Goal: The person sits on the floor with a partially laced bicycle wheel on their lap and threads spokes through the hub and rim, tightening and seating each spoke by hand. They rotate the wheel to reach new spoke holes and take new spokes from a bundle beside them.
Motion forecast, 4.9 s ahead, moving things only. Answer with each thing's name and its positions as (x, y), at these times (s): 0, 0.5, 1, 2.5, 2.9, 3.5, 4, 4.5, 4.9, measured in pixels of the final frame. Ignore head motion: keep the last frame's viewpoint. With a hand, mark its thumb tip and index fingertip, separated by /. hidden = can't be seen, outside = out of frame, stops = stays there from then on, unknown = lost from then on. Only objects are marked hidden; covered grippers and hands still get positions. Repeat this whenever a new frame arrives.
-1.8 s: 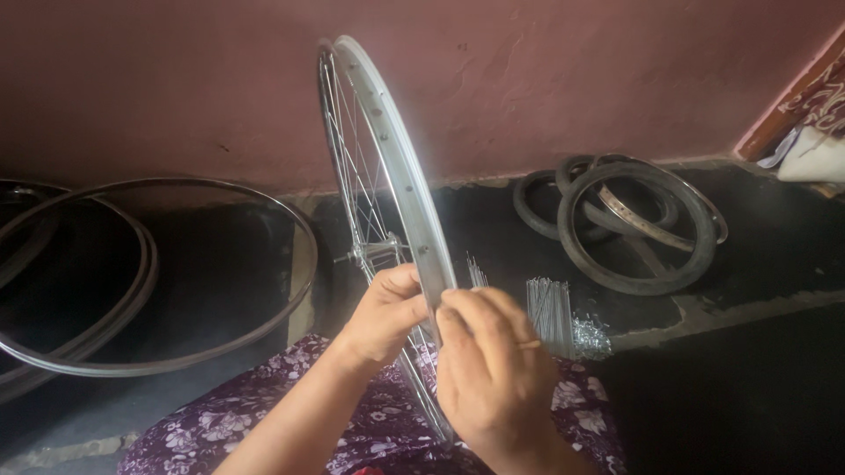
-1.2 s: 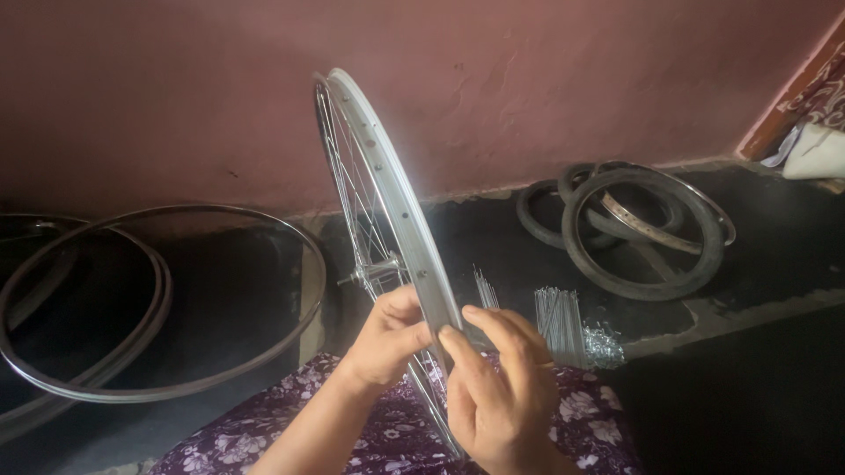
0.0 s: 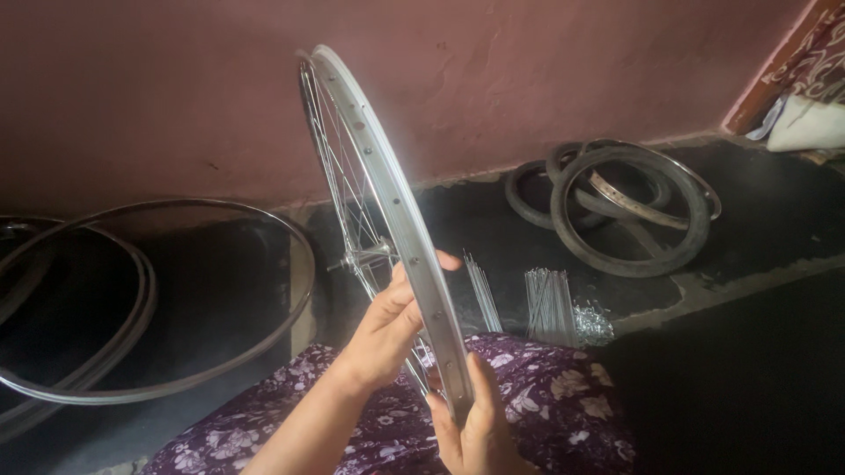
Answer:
partially laced silver bicycle wheel: (374, 252) (373, 251) (365, 239) (339, 244) (338, 240) (332, 242) (334, 240) stops
thin metal spoke: hidden hidden hidden hidden hidden (478, 295) (459, 236) (415, 244) (416, 245)
left hand: (432, 303)/(451, 307) (430, 310)/(439, 304) (360, 284)/(370, 257) (160, 355)/(163, 304) (207, 352)/(167, 297) (194, 382)/(143, 286) (169, 358)/(130, 277) (168, 351)/(124, 271) (170, 355)/(138, 268)
right hand: (435, 403)/(475, 357) (433, 404)/(472, 352) (385, 384)/(405, 319) (520, 308)/(525, 316) (488, 322)/(494, 323) (495, 324)/(495, 322) (493, 257)/(493, 259) (475, 251)/(474, 245) (479, 252)/(476, 247)

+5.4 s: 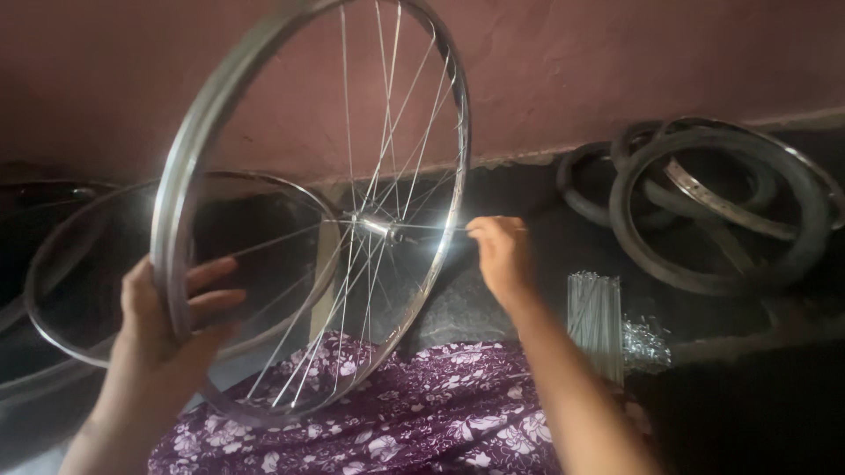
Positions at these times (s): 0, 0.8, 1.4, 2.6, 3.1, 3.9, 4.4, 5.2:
partially laced silver bicycle wheel: (370, 224) (387, 230) (385, 231) (372, 236) (371, 234) (376, 234) (380, 231) (378, 217)
thin metal spoke: (409, 226) (338, 240) (295, 239) (304, 236) (308, 231) hidden hidden hidden
left hand: (220, 328)/(172, 254) (307, 238)/(329, 242) (258, 235)/(260, 232) (280, 229)/(295, 228) (236, 245)/(261, 221) (260, 373)/(253, 324) (244, 287)/(247, 242) (246, 276)/(259, 231)
right hand: (476, 231)/(472, 229) (402, 246)/(410, 217) (397, 248)/(426, 219) (393, 251)/(414, 223) (388, 248)/(411, 218) (471, 286)/(484, 263) (594, 316)/(600, 312) (631, 333)/(636, 334)

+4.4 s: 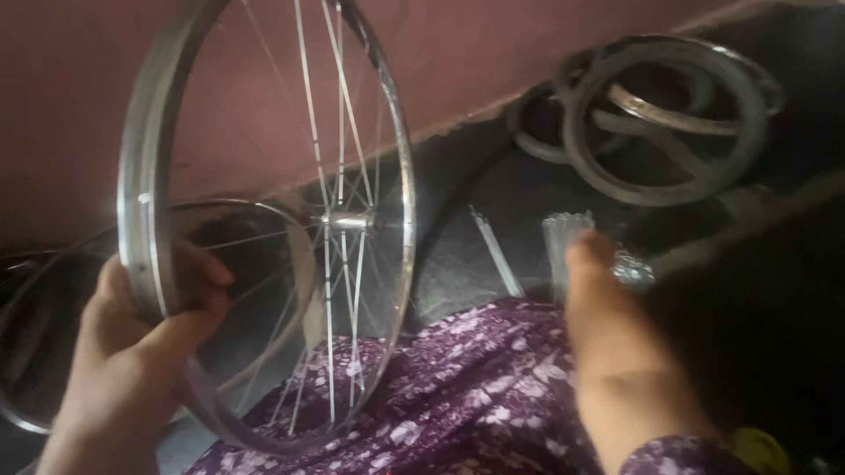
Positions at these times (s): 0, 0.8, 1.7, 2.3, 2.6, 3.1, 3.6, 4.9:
partially laced silver bicycle wheel: (341, 222) (335, 208) (336, 212) (342, 239) (342, 240) (340, 250) (337, 249) (320, 258)
left hand: (210, 316)/(201, 268) (210, 304)/(211, 254) (377, 290)/(352, 242) (398, 327)/(419, 284) (410, 305)/(413, 277) (428, 294)/(443, 285) (419, 295)/(433, 290) (429, 285)/(438, 272)
right hand: (575, 253)/(580, 247) (613, 260)/(618, 260) (513, 296)/(501, 291) (460, 445)/(453, 440) (461, 446)/(455, 440) (464, 460)/(462, 456) (509, 436)/(507, 437) (435, 319)/(418, 300)

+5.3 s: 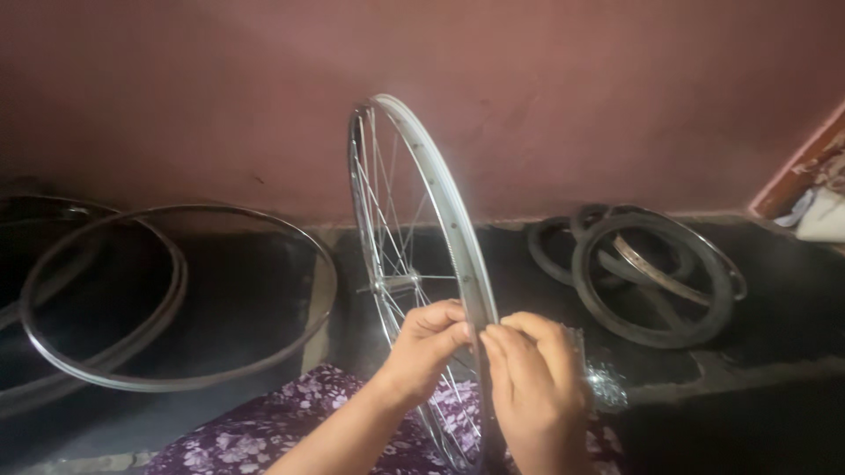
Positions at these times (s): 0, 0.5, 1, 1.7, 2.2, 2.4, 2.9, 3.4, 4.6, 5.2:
partially laced silver bicycle wheel: (401, 282) (400, 282) (402, 281) (409, 280) (404, 278) (404, 279) (404, 280) (411, 270) (404, 273) (385, 246)
left hand: (471, 331)/(479, 328) (471, 339)/(478, 329) (473, 336)/(486, 327) (522, 412)/(469, 311) (508, 403)/(468, 319) (502, 398)/(452, 323) (482, 412)/(461, 317) (440, 266)/(414, 207) (424, 255)/(398, 196) (413, 275)/(394, 212)
right hand: (487, 338)/(494, 327) (493, 362)/(487, 342) (490, 345)/(486, 328) (469, 355)/(469, 333) (465, 364)/(463, 341) (463, 368)/(459, 342) (514, 373)/(514, 352) outside/(442, 448) outside (465, 469)/(466, 466)

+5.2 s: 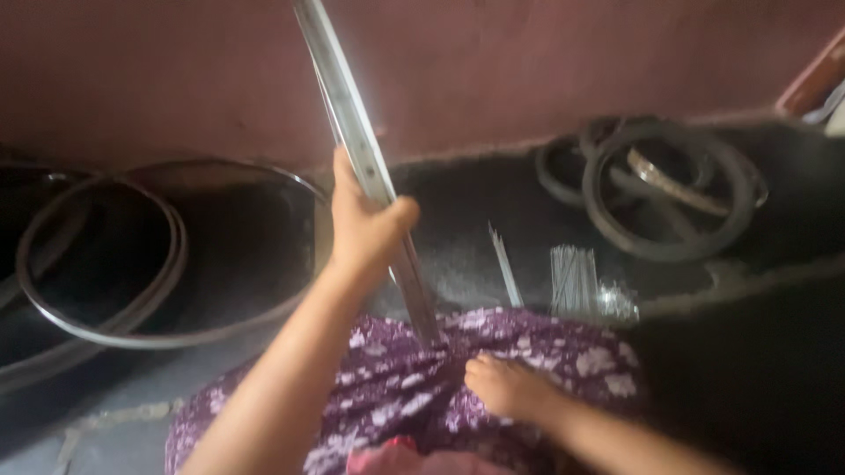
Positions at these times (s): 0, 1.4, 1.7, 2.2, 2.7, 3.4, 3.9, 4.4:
partially laced silver bicycle wheel: (370, 178) (381, 200) (389, 203) (393, 220) (396, 213) stops
small silver spoke nipple: hidden hidden hidden hidden (542, 282) (498, 243) (489, 246) hidden
left hand: (405, 207)/(374, 137) (477, 293)/(442, 218) (476, 293)/(475, 231) (471, 258)/(481, 256) (477, 259)/(486, 253) (478, 256)/(485, 247) (484, 259)/(489, 248) (541, 316)/(496, 229)
right hand: (479, 392)/(480, 389) (504, 358)/(496, 351) (475, 393)/(475, 388) (501, 398)/(495, 397) (545, 290)/(555, 265) (505, 258)/(505, 240) (496, 263)/(494, 244) (517, 268)/(504, 238)

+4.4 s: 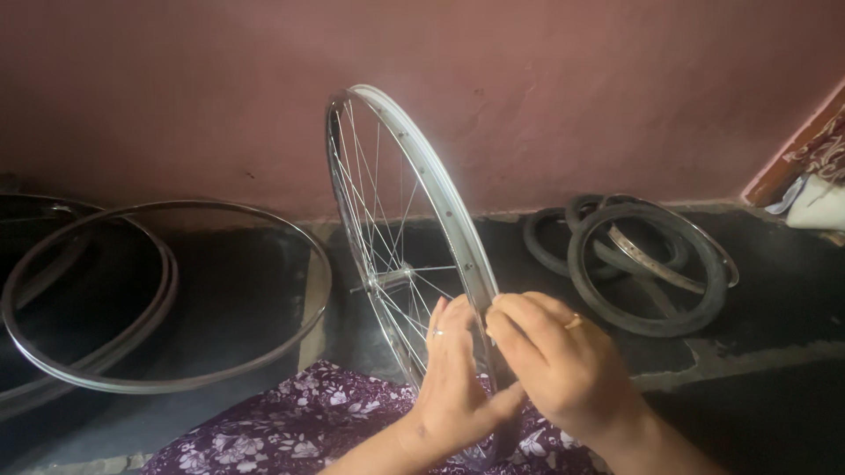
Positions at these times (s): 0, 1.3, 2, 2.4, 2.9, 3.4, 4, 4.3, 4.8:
left hand: (526, 386)/(488, 300) (529, 401)/(475, 322) (527, 407)/(483, 336) (526, 403)/(477, 335) (526, 407)/(480, 339) (530, 413)/(478, 340) stops
right hand: (506, 339)/(495, 311) (493, 369)/(485, 343) (488, 378)/(485, 355) (485, 378)/(484, 354) (481, 375)/(486, 357) (484, 380)/(490, 364) (481, 386)/(486, 368) stops

